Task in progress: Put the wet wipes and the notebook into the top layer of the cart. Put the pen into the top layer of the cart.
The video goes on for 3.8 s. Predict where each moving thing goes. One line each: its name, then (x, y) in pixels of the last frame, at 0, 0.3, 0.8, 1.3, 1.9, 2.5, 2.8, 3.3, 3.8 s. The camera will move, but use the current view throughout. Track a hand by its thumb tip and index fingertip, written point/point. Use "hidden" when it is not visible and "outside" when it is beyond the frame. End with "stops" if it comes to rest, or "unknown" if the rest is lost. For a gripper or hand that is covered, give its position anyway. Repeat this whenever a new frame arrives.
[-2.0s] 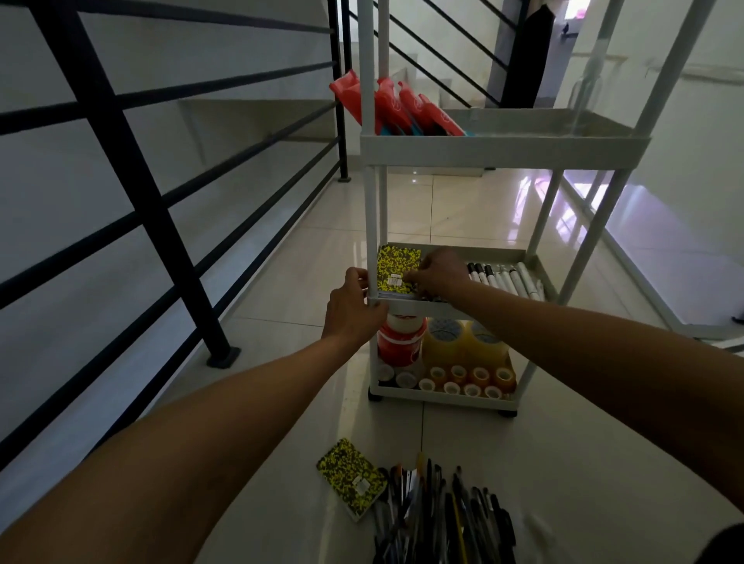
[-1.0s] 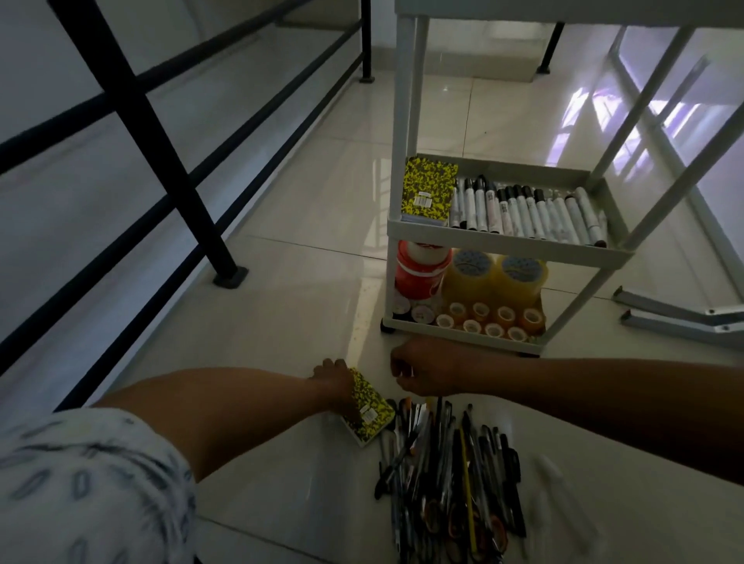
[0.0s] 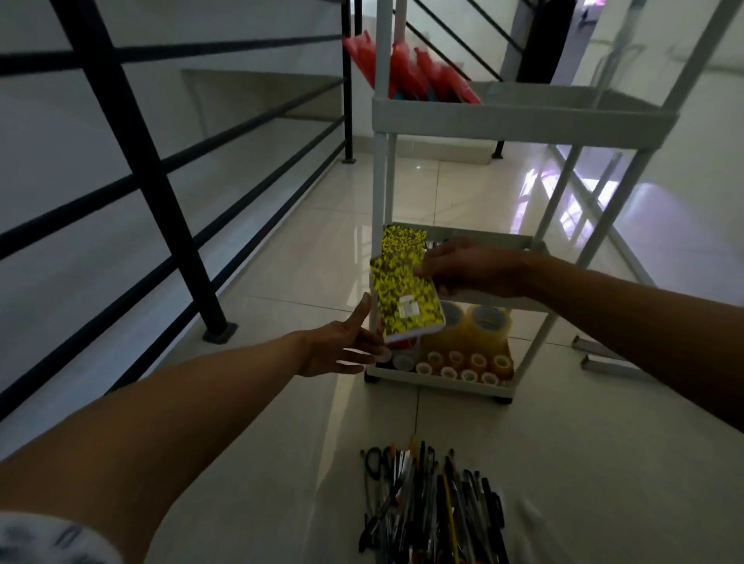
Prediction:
yellow patterned notebook: (407, 295) (432, 246) (408, 244) stops
bunch of black pens: (405, 498) (405, 498) (405, 498) (405, 498) (405, 498) (414, 496) (419, 492) (421, 499) (407, 494)
left hand: (372, 295)/(384, 348) (394, 320)/(389, 365) (397, 352)/(380, 389) (400, 385)/(377, 405) (380, 475)/(369, 475) (409, 499)/(398, 492) (416, 476)/(406, 480) (448, 508)/(426, 494) (431, 478)/(429, 495)
right hand: (417, 269)/(419, 283) (436, 221)/(438, 236) (423, 233)/(430, 242) (434, 231)/(438, 238) (451, 431)/(456, 436) (473, 521)/(487, 511) (477, 511)/(484, 506) (481, 522)/(485, 519) (476, 510)/(486, 498)

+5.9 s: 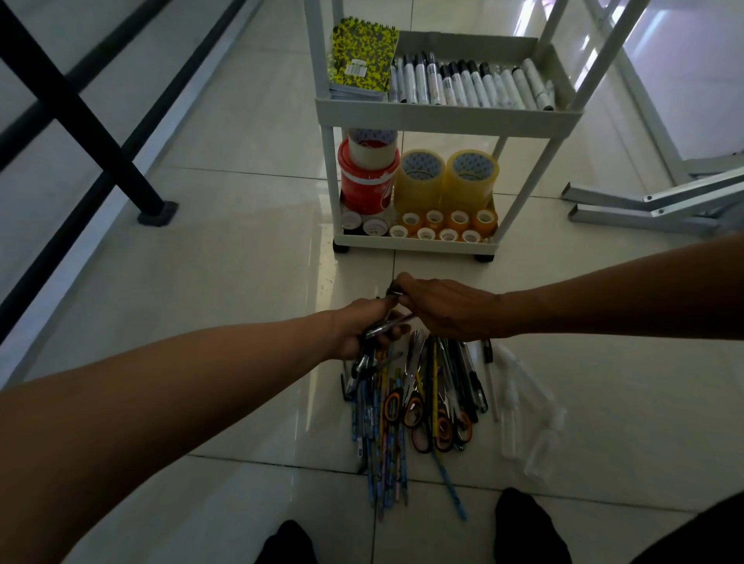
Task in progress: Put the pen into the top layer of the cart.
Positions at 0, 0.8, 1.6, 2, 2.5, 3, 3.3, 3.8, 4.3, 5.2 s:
bunch of black pens: (372, 337) (380, 311) (363, 258) (378, 293) (376, 309) (376, 321) (381, 318) (374, 317) (372, 323) (370, 310)
bunch of black and clear pens: (463, 372) (463, 372) (463, 372) (463, 372) (463, 371) (456, 362) (456, 360) (451, 354) (458, 346) (433, 326)
left hand: (402, 299)/(405, 320) (426, 294)/(413, 299) (385, 223)/(384, 244) (408, 257)/(389, 282) (407, 289)/(397, 304) (412, 305)/(401, 320) (412, 302)/(403, 315) (404, 299)/(397, 315) (399, 302)/(396, 316) (395, 278)/(390, 295)
right hand: (416, 305)/(409, 295) (405, 269)/(406, 273) (414, 310)/(406, 320) (400, 283)/(393, 283) (451, 368)/(464, 356) (442, 364)/(465, 350) (442, 370)/(462, 363) (436, 368)/(458, 356) (450, 358)/(457, 337) (408, 325)/(407, 327)

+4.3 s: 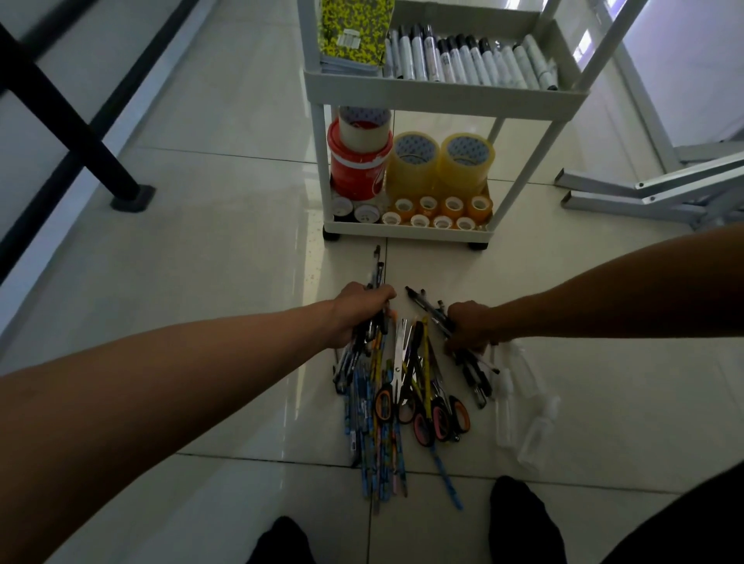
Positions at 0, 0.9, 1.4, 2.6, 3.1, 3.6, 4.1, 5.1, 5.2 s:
bunch of black pens: (365, 314) (363, 300) (315, 299) (304, 353) (323, 334) (382, 355) (400, 349) (321, 332) (315, 351)
bunch of black and clear pens: (453, 337) (430, 318) (485, 347) (511, 336) (521, 339) (493, 350) (500, 351) (460, 319) (456, 322)
yellow pencil: hidden hidden hidden hidden hidden hidden (429, 388) (424, 324) (423, 312)
left hand: (393, 292)/(390, 307) (389, 268)/(384, 285) (344, 268)/(332, 281) (346, 342)/(321, 338) (357, 312)/(344, 328) (424, 360)/(399, 355) (427, 355)/(409, 349) (362, 316)/(342, 323) (344, 341)/(329, 345)
right hand: (444, 348)/(450, 327) (402, 316)/(401, 318) (449, 353)/(461, 341) (489, 353)/(497, 339) (501, 355)/(508, 347) (455, 354)/(471, 360) (458, 348)/(468, 357) (432, 321)/(438, 328) (425, 327)/(433, 329)

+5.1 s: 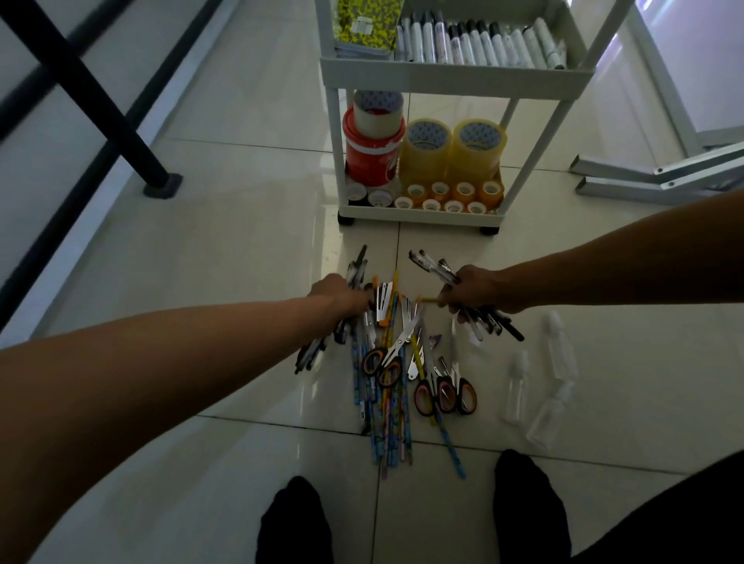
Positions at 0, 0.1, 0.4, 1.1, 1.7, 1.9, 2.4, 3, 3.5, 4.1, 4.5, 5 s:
bunch of black pens: (335, 308) (329, 327) (338, 343) (320, 315) (308, 341) (306, 341) (284, 351) (268, 368) (285, 304) (379, 236) (489, 232) (498, 269)
bunch of black and clear pens: (467, 294) (463, 297) (452, 288) (455, 253) (437, 260) (422, 267) (382, 402) (356, 402) (358, 306) (469, 214) (554, 242) (541, 267)
yellow pencil: (432, 301) (432, 290) (473, 265) (437, 235) (433, 239) (438, 247) (454, 274) stops
left hand: (374, 294)/(354, 301) (356, 318)/(342, 321) (379, 331)/(351, 336) (350, 289)/(339, 309) (339, 319)/(332, 333) (337, 323)/(326, 335) (314, 331)/(302, 337) (296, 349)/(287, 359) (320, 287)/(299, 293) (406, 220)/(395, 230) (507, 238)/(501, 239) (514, 271)/(513, 263)
right hand: (441, 300)/(447, 307) (434, 305)/(442, 308) (422, 304)/(439, 302) (466, 268)/(466, 260) (451, 269)/(458, 258) (435, 278)/(442, 268) (392, 386)/(369, 387) (355, 377)/(336, 376) (364, 313)/(365, 303) (451, 229)/(466, 242) (523, 236)/(519, 253) (513, 259)/(511, 272)

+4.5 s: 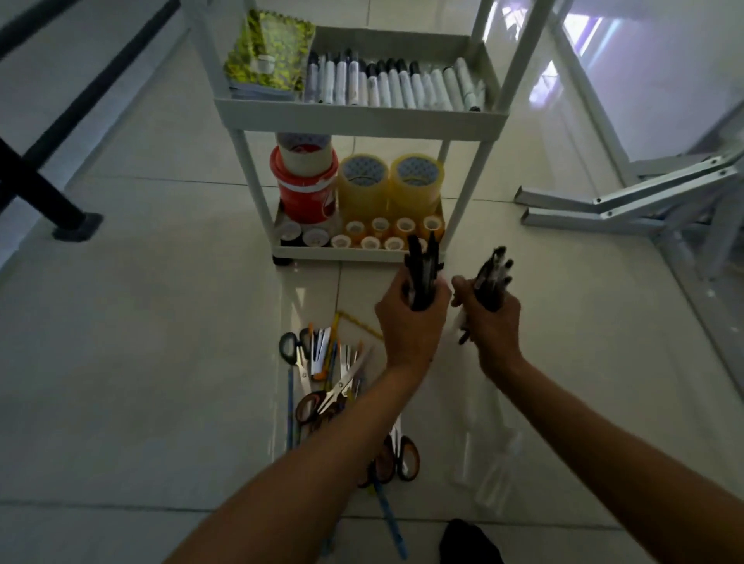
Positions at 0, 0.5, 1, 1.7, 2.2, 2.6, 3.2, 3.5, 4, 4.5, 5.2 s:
bunch of black pens: (421, 277) (435, 314) (436, 280) (439, 3) hidden hidden outside outside outside outside outside
bunch of black and clear pens: (489, 285) (481, 309) (482, 276) (501, 44) hidden outside outside outside outside outside outside
left hand: (440, 283)/(433, 284) (453, 315)/(450, 308) (457, 292)/(451, 291) (467, 70)/(459, 39) unknown
right hand: (457, 279)/(456, 296) (452, 301)/(452, 314) (460, 272)/(459, 292) (461, 28)/(451, 69) unknown

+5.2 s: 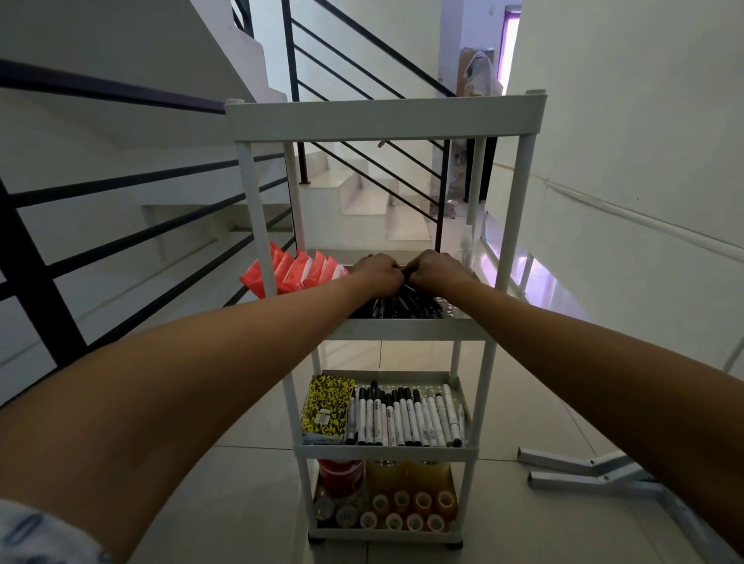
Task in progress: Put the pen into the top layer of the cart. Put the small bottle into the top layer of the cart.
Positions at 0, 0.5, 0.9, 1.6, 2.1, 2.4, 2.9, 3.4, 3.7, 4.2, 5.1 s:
bunch of black pens: (386, 301) (380, 304) (390, 304) (387, 297) (385, 296) (385, 296) (386, 296) (402, 296) (405, 299) (385, 284) (385, 284)
single black pen: hidden hidden hidden (367, 293) (360, 218) (364, 277) hidden hidden hidden hidden hidden
left hand: (399, 272)/(399, 275) (407, 274)/(395, 272) (424, 296)/(406, 283) (381, 270)/(374, 271) (360, 215)/(367, 209) (376, 266)/(369, 264) (375, 291)/(367, 285) (420, 292)/(412, 303) (416, 290)/(402, 307) (422, 323)/(417, 327) outside
right hand: (403, 277)/(405, 277) (429, 282)/(436, 276) (430, 293)/(438, 287) (430, 287)/(437, 290) (429, 290)/(437, 296) (433, 291)/(439, 294) (430, 298)/(439, 290) (436, 290)/(442, 291) (434, 294)/(439, 292) (433, 304)/(439, 281) (435, 554)/(440, 544)

